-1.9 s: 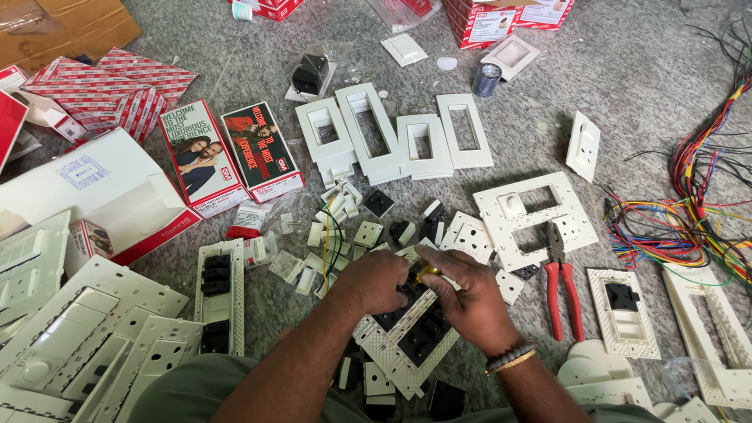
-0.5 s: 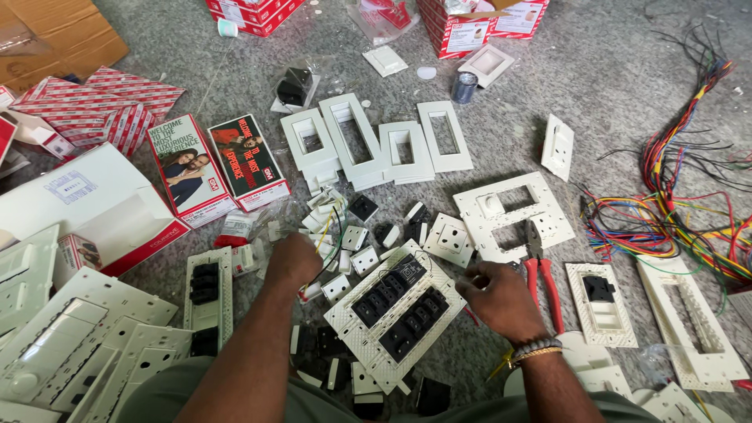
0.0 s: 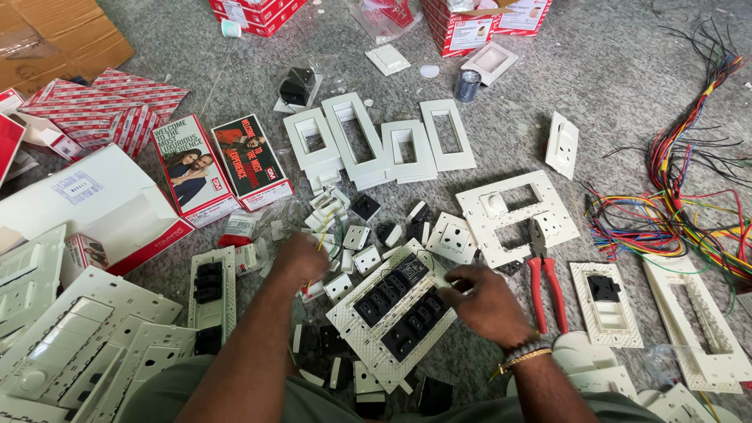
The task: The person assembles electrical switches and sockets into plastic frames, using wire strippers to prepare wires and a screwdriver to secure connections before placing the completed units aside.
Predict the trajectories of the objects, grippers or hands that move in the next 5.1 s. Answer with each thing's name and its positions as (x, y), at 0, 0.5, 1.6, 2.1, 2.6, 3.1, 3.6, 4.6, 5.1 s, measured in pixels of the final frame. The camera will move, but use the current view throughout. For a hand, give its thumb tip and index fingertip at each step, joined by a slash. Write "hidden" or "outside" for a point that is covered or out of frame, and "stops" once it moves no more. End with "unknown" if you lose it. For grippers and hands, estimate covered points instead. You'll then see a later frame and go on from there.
short green wire: (338, 241) (455, 254) (418, 320) (416, 324) (406, 322) (395, 319) (392, 306) (347, 270) (380, 231)
short yellow wire: (323, 235) (440, 209) (266, 260) stops
left hand: (324, 257)/(319, 259) (427, 254)/(433, 258) (383, 337)/(380, 344) (385, 342)/(386, 338) (357, 323)/(354, 327) (335, 308)/(337, 306) (383, 329)/(380, 305) (354, 270)/(351, 267) (367, 257)/(358, 249)
right hand: (441, 292)/(447, 282) (474, 249)/(465, 254) (444, 298)/(441, 299) (438, 299)/(441, 290) (440, 291)/(440, 293) (436, 294)/(440, 296) (413, 298)/(410, 301) (476, 281)/(473, 276) (617, 243)/(626, 235)

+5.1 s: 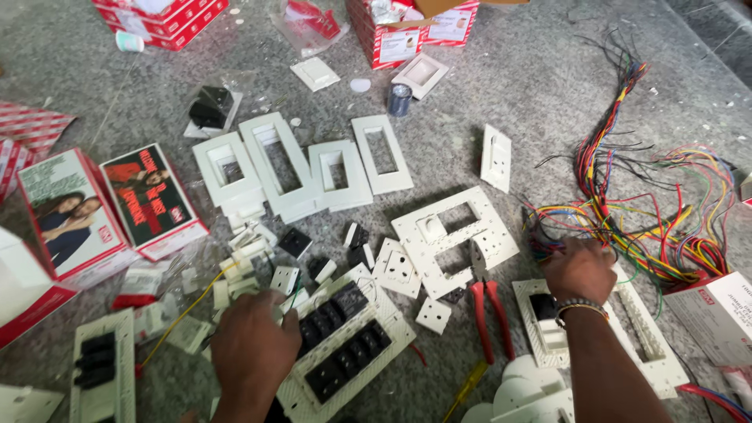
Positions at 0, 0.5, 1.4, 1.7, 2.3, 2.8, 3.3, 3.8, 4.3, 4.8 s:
short green wire: (294, 291) (283, 313) (256, 369) outside hidden hidden hidden hidden hidden hidden
small bundle of multicolored wires: (562, 235) (497, 229) (256, 327) (205, 360) (221, 404) (232, 342) (237, 335) (239, 331) (241, 332) (282, 337)
left hand: (290, 312)/(279, 302) (331, 299)/(323, 289) (187, 253)/(199, 257) (179, 266)/(188, 274) (136, 257)/(136, 288) (58, 290)/(84, 289) (61, 288)/(84, 288) (111, 266)/(132, 271) (117, 258)/(133, 268) (181, 260)/(201, 272)
right hand: (557, 257)/(564, 248) (502, 237)/(502, 231) (454, 331)/(453, 342) (427, 333)/(419, 327) outside/(284, 393) (361, 347)/(326, 378) (361, 353)/(330, 360) (365, 354)/(352, 364) (372, 349)/(366, 352) (373, 373)/(364, 349)

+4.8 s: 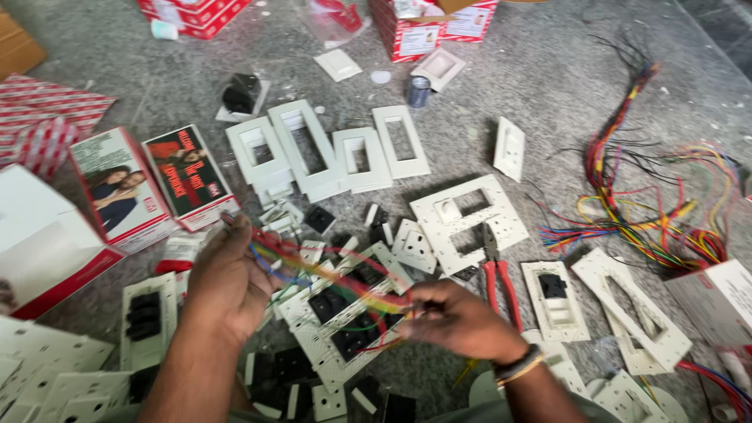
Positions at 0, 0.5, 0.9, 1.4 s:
small bundle of multicolored wires: (335, 280) (447, 307) (674, 354) (695, 332)
left hand: (241, 220)/(257, 231) (340, 259)/(356, 263) (309, 240)/(318, 239) (321, 241)/(326, 248)
right hand: (405, 324)/(395, 306) (491, 340)/(464, 288) (647, 331)/(639, 310) (538, 218)/(553, 205)

